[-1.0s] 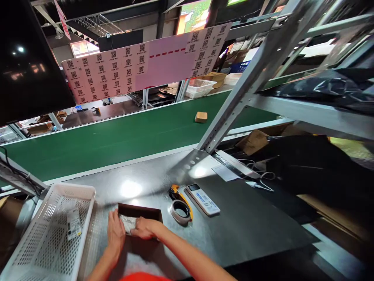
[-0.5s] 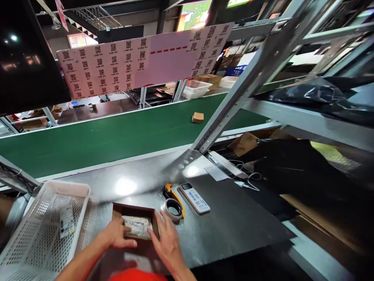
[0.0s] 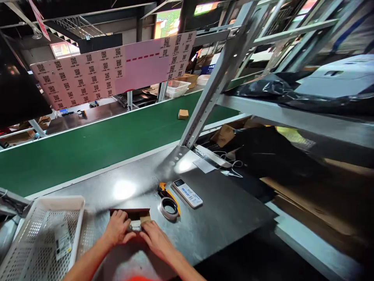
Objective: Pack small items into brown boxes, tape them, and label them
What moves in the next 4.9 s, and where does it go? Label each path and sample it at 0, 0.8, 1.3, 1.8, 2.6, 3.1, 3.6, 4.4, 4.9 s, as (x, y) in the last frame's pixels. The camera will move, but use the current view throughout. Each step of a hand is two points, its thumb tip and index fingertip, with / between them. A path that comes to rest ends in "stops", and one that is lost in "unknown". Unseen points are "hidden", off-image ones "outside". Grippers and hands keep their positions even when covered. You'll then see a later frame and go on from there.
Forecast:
flat brown cardboard box: (132, 221) (138, 243) (132, 253) (125, 254) (129, 256) (130, 256) (131, 256) hidden hidden
yellow tape dispenser: (168, 202) (166, 209) (143, 257) (149, 257) (138, 249) (135, 248) (135, 248) (132, 249) (170, 271)
left hand: (136, 234)/(133, 225) (123, 249)/(129, 235) (126, 254)/(129, 239) (132, 239)/(137, 250) (113, 230)/(117, 236) unknown
right hand: (142, 232)/(139, 229) (172, 210)/(168, 207) (165, 270)/(147, 251) (170, 269)/(153, 252) (157, 263)/(141, 245) (152, 259)/(136, 244) (154, 259)/(138, 244) (148, 260)/(135, 245) outside/(172, 269)

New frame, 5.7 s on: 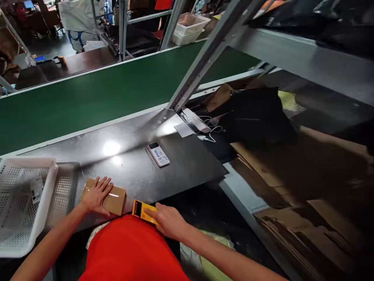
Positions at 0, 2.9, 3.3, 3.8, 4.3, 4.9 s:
flat brown cardboard box: (106, 197) (104, 180) stops
yellow tape dispenser: (144, 212) (138, 172) stops
white shipping label: hidden (59, 199) (61, 223) (64, 218) (66, 221) (80, 210)
left hand: (110, 218)/(113, 185) (57, 205)/(58, 189) (54, 206)/(62, 199) (64, 203)/(71, 203) (62, 206)/(72, 207) (77, 201)/(74, 207)

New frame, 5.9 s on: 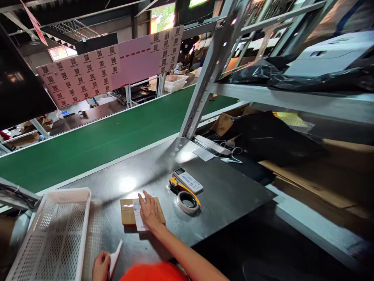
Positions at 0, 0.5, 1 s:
white shipping label: (140, 215) (140, 206) (147, 214)
right hand: (143, 208)/(137, 195) (137, 205)/(135, 193) (142, 215)/(136, 198)

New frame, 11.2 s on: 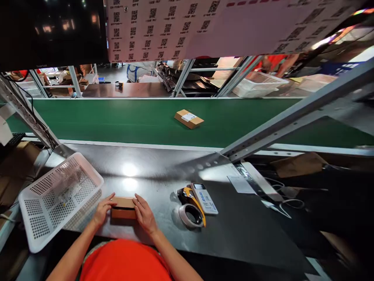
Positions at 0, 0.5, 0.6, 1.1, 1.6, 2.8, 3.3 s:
yellow tape dispenser: (191, 208) (191, 208) (191, 208) (191, 208) (158, 217) (129, 215) (126, 213)
small brown cardboard box: (123, 208) (124, 210) (124, 209) (129, 217) (129, 217) hidden (119, 221)
left hand: (113, 204)/(117, 203) (118, 201)/(119, 192) (118, 203)/(119, 193) (119, 207)/(123, 200) (120, 210)/(124, 199) unknown
right hand: (137, 206)/(132, 199) (134, 212)/(129, 202) (132, 215)/(128, 202) (191, 212)/(195, 205) (164, 222)/(161, 210) (143, 231)/(131, 215) (140, 229)/(128, 213)

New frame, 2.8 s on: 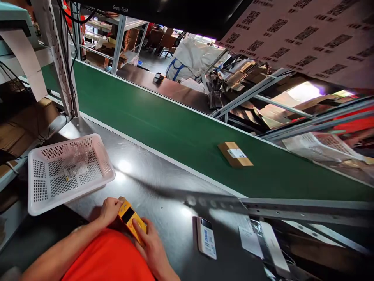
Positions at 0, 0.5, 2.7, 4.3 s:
yellow tape dispenser: (132, 220) (130, 217) (130, 224) (152, 234)
small brown cardboard box: hidden (116, 218) hidden (125, 212)
right hand: (138, 239)/(131, 219) (137, 236)/(129, 215) (140, 244)/(131, 223) (154, 250)/(145, 228)

